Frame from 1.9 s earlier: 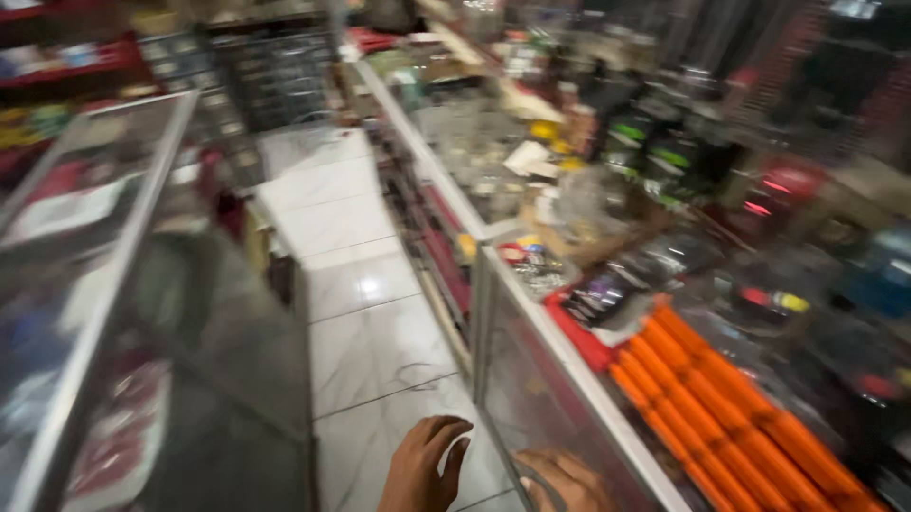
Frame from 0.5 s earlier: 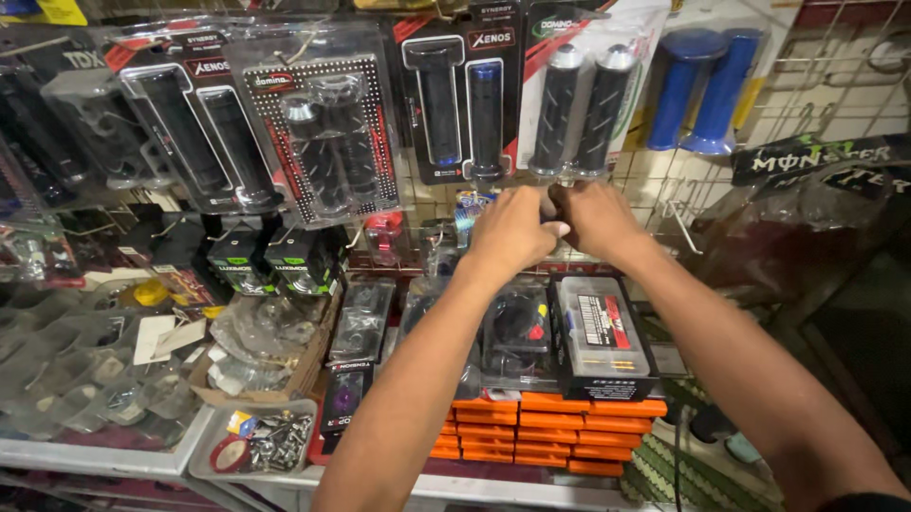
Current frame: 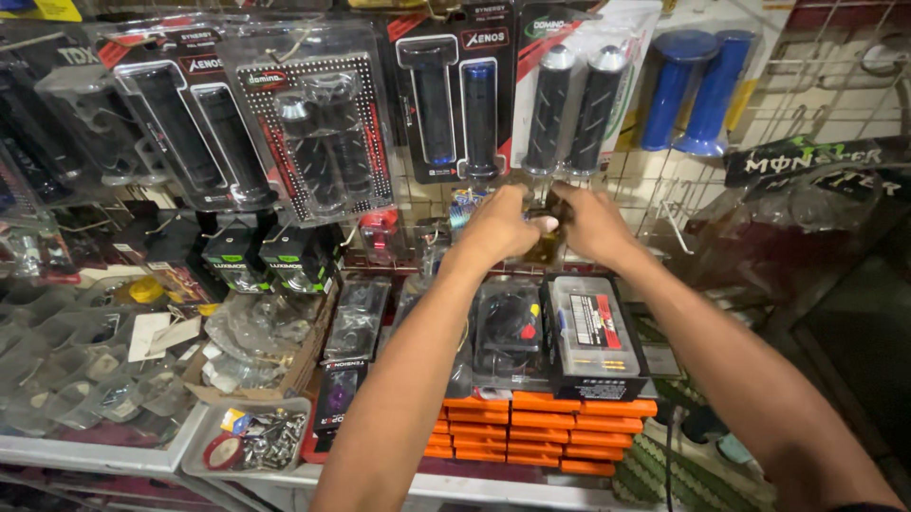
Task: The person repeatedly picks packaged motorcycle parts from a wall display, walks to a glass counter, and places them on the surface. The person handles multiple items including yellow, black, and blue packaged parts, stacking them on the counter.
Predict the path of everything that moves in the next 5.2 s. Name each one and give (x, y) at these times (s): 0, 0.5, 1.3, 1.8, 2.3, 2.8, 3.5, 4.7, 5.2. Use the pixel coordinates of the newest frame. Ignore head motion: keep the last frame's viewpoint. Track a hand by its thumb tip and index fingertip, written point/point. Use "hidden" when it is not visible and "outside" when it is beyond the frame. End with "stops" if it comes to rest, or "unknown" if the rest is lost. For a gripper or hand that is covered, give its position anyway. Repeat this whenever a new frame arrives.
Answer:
yellow part in SPEED packet: (542, 233) (548, 244) (552, 216) (534, 276) outside outside hidden hidden hidden
left hand: (552, 224)/(528, 202) (558, 228)/(546, 220) (557, 229)/(548, 219) (532, 315)/(498, 271) outside unknown
right hand: (566, 222)/(549, 189) (568, 218)/(564, 215) (587, 194)/(584, 184) (584, 296)/(601, 224) outside outside unknown

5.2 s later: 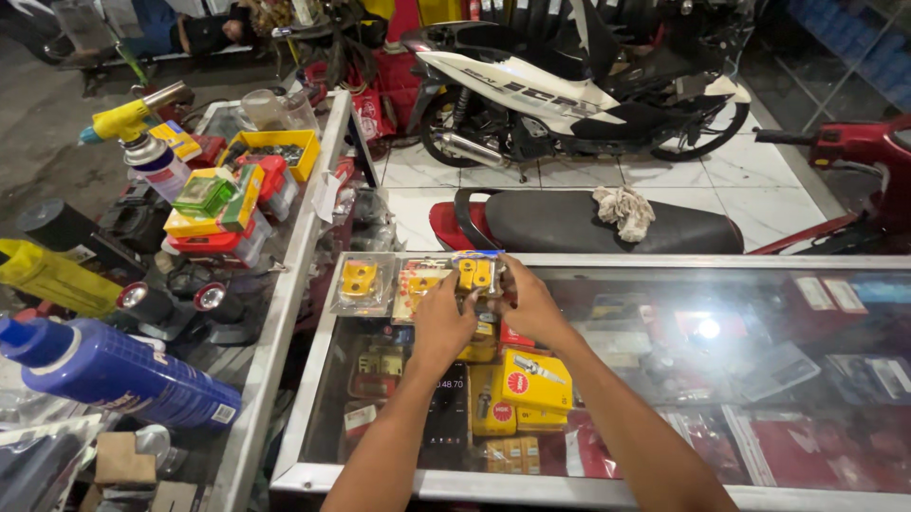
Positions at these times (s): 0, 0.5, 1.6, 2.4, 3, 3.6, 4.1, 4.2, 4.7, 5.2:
left hand: (474, 295)/(455, 271) (475, 306)/(457, 272) (597, 478)/(615, 466) unknown
right hand: (491, 305)/(498, 254) (497, 324)/(514, 264) outside unknown

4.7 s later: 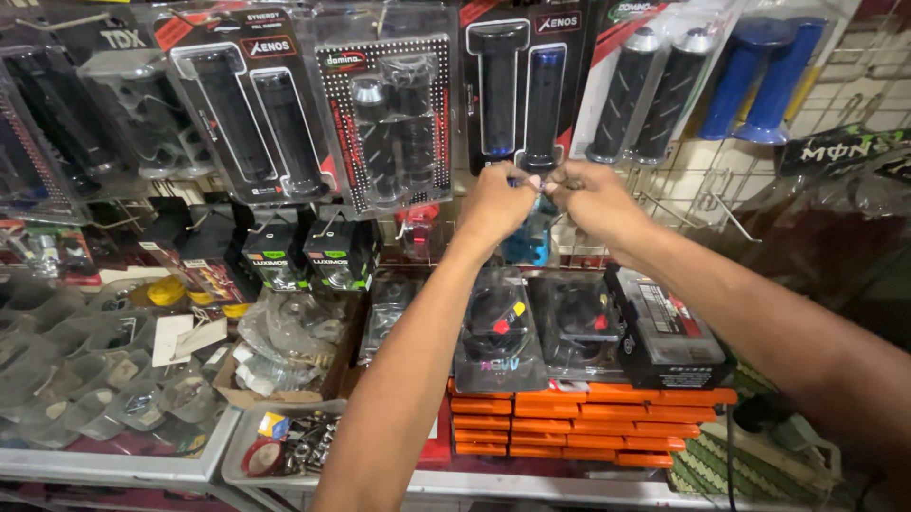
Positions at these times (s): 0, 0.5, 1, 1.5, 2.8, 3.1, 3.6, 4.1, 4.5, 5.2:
blue part in red-star packet: (531, 225) (537, 193) (593, 256) (543, 461) hidden hidden hidden hidden hidden hidden
left hand: (539, 179)/(526, 183) (543, 192)/(530, 172) (593, 306)/(566, 260) outside/(535, 489) unknown
right hand: (550, 192)/(543, 192) (569, 158)/(565, 167) (616, 300)/(615, 257) (576, 486)/(561, 433) unknown

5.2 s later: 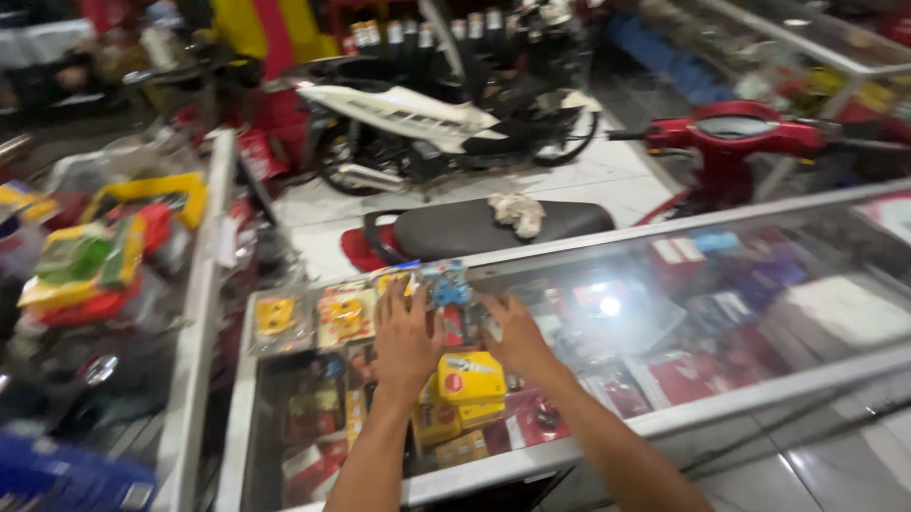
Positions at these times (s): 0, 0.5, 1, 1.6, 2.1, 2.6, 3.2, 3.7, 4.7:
left hand: (440, 313)/(424, 286) (529, 389)/(535, 366) outside unknown
right hand: (479, 332)/(479, 296) (630, 493)/(634, 469) outside unknown

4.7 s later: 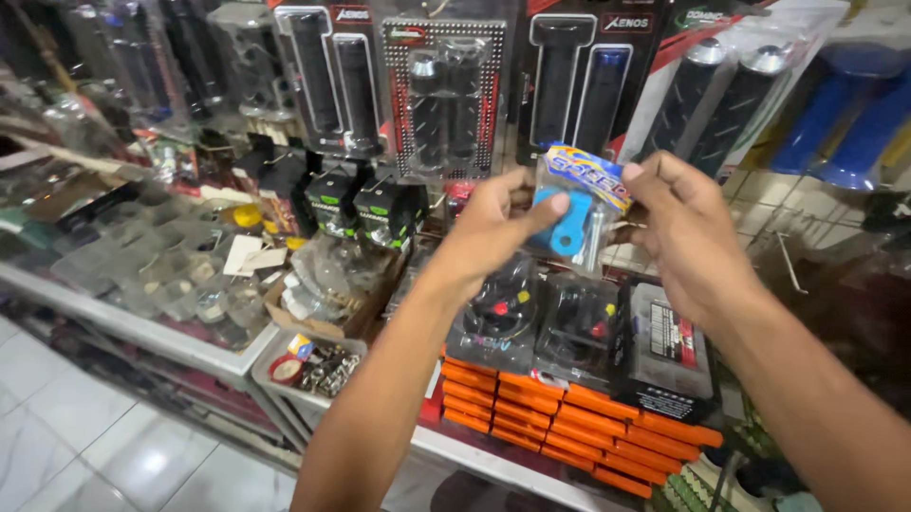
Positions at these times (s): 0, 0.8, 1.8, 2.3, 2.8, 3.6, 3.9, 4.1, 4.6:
blue part in SPEED packet: (576, 208) outside hidden hidden hidden hidden hidden hidden hidden
left hand: (566, 202)/(566, 189) outside unknown
right hand: (628, 166)/(623, 190) outside/(344, 505) unknown

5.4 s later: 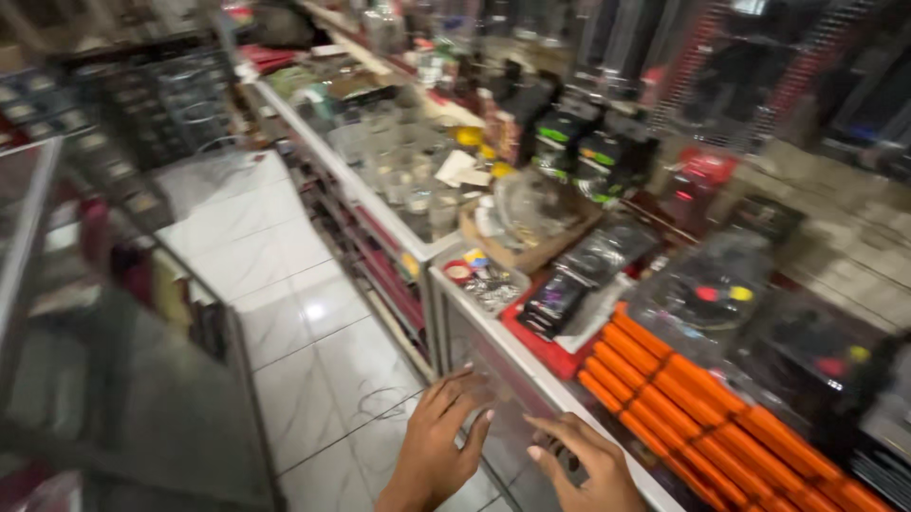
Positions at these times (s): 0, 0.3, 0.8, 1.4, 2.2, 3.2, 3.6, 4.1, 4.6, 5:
black blister pack with dark blue part: (760, 228) (760, 228) (760, 228) (759, 211) (749, 224) (737, 191) (700, 175) (556, 308) (306, 432) outside
left hand: (488, 416)/(491, 400) (594, 346)/(599, 328) (750, 201)/(758, 175) (784, 193)/(778, 173) (770, 189)/(763, 186) (722, 203)/(730, 177) (683, 190)/(681, 155) (547, 335)/(535, 292) outside/(204, 457) outside
right hand: (534, 455)/(532, 420) (664, 478)/(664, 438) (837, 297)/(850, 255) (800, 221)/(801, 170) (787, 213)/(793, 186) (797, 144)/(813, 138) (762, 169)/(791, 111) (584, 385)/(605, 311) (360, 463)/(349, 414) outside

